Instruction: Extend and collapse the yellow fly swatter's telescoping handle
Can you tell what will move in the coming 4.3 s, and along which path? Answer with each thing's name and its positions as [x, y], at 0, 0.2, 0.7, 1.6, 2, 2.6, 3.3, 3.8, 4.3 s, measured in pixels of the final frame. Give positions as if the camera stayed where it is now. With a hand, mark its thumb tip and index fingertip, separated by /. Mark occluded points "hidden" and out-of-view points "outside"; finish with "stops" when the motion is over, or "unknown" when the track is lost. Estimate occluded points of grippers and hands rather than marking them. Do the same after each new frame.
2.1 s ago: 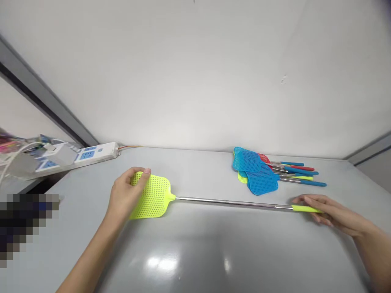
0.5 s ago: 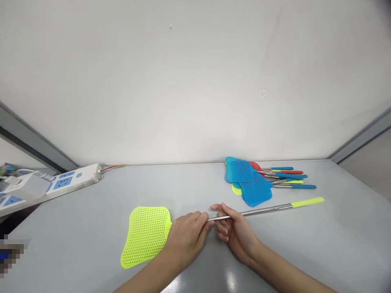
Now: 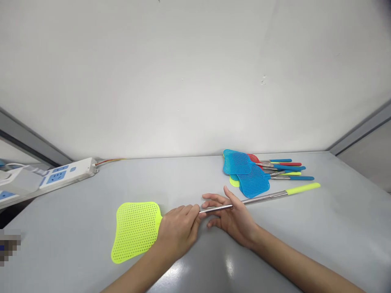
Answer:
yellow telescoping fly swatter: [213, 209] [211, 211] [218, 222] [219, 224] [213, 210] [213, 208] [216, 217] [217, 228] [213, 222]
left hand: [200, 214]/[197, 220] [202, 216]/[200, 220] [208, 227]/[208, 232] [206, 231]/[210, 231] [203, 214]/[201, 222] [201, 210]/[197, 222] [206, 216]/[204, 229] [210, 225]/[208, 241] [208, 223]/[206, 234]
right hand: [228, 190]/[207, 196] [228, 192]/[209, 193] [225, 206]/[216, 199] [219, 214]/[215, 218] [221, 198]/[215, 192] [245, 184]/[251, 200] [249, 192]/[251, 215] [245, 201]/[247, 227] [235, 198]/[241, 218]

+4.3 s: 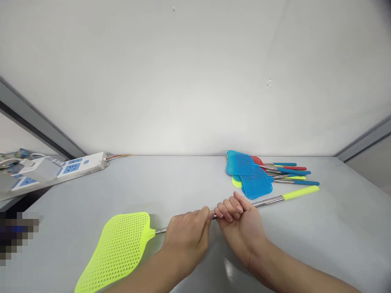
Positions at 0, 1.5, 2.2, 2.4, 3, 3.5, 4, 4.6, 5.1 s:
yellow telescoping fly swatter: [214, 216] [230, 187] [222, 175] [222, 170] [225, 165] [216, 168] [219, 178] [214, 193] [218, 195]
left hand: [210, 217]/[207, 227] [212, 193]/[218, 204] [218, 177]/[212, 186] [216, 173]/[219, 169] [187, 156]/[196, 154] [168, 156]/[168, 162] [164, 160]/[161, 184] [153, 176]/[148, 207] [158, 175]/[154, 202]
right hand: [236, 195]/[241, 214] [265, 163]/[262, 188] [242, 166]/[245, 166] [243, 167]/[251, 166] [252, 162]/[260, 164] [246, 161]/[250, 163] [266, 160]/[273, 178] [268, 173]/[272, 196] [267, 175]/[271, 199]

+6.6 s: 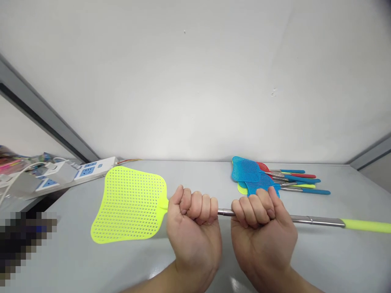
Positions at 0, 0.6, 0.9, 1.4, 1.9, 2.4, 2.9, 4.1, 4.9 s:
yellow telescoping fly swatter: [227, 212] [231, 216] [230, 201] [236, 190] [230, 196] [225, 201] [224, 213] [238, 183] [262, 173]
left hand: [185, 189]/[185, 217] [189, 196]/[192, 230] [194, 182]/[190, 207] [182, 170]/[192, 169] [180, 175]/[194, 181] [177, 179]/[184, 197] [172, 190]/[184, 211] [203, 175]/[209, 170] [168, 143]/[215, 148]
right hand: [273, 192]/[272, 220] [262, 186]/[264, 210] [265, 177]/[268, 199] [267, 170]/[273, 188] [263, 175]/[268, 194] [263, 179]/[264, 200] [255, 191]/[257, 212] [268, 168]/[271, 185] [298, 156]/[306, 175]

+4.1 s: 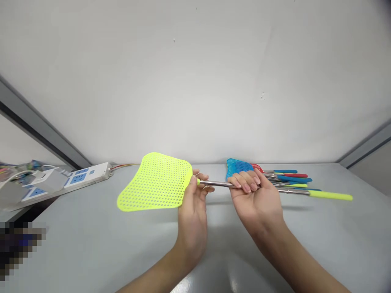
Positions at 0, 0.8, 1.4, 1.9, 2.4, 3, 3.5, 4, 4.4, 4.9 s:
yellow telescoping fly swatter: [226, 185] [246, 174] [243, 186] [254, 175] [245, 182] [243, 185] [240, 187] [240, 188] stops
left hand: [192, 178]/[198, 173] [154, 148]/[201, 151] [203, 177]/[201, 191] [173, 168]/[192, 162] [189, 182]/[197, 173] [195, 178]/[204, 174] [199, 179]/[205, 177] [200, 179]/[205, 176] [200, 180]/[207, 176] [204, 182]/[210, 178]
right hand: [255, 169]/[259, 185] [280, 156]/[288, 174] [271, 148]/[281, 166] [293, 147]/[302, 165] [281, 159]/[281, 178] [279, 163]/[279, 183] [275, 166]/[274, 186] [274, 167]/[272, 188] [279, 169]/[276, 190] [276, 169]/[276, 191]

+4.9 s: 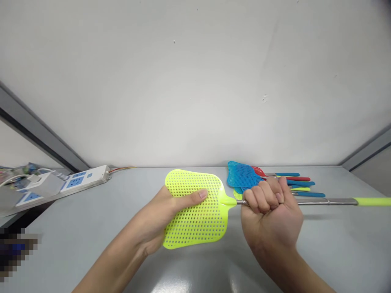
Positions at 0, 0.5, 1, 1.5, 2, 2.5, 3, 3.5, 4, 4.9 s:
yellow telescoping fly swatter: [243, 202] [246, 203] [250, 189] [224, 180] [214, 177] [211, 180] [208, 187] [205, 191] [218, 198] [217, 203]
left hand: [203, 193]/[210, 187] [207, 196]/[214, 187] [194, 184]/[201, 173] [166, 172]/[176, 173] [154, 164]/[143, 149] [199, 191]/[197, 168] [197, 192]/[211, 186] [200, 195]/[208, 192] [211, 204]/[201, 213] [209, 204]/[196, 225]
right hand: [281, 179]/[281, 203] [286, 175]/[284, 200] [263, 165]/[267, 178] [253, 173]/[257, 172] [257, 173]/[264, 174] [250, 174]/[257, 178] [246, 170]/[251, 174] [254, 174]/[256, 174] [267, 170]/[270, 186] [267, 174]/[269, 195]

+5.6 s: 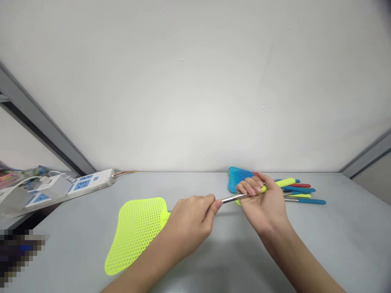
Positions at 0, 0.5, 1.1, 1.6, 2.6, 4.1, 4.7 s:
yellow telescoping fly swatter: [225, 200] [199, 188] [207, 205] [202, 207] [213, 210] [224, 198] [224, 199]
left hand: [218, 203]/[208, 219] [206, 189]/[190, 201] [214, 201]/[200, 219] [211, 202]/[197, 220] [225, 203]/[210, 228] [215, 204]/[206, 220] [215, 204]/[204, 222]
right hand: [259, 171]/[262, 186] [251, 175]/[258, 180] [264, 171]/[266, 186] [261, 179]/[262, 197] [266, 176]/[268, 196] [279, 161]/[288, 176] [286, 161]/[289, 178]

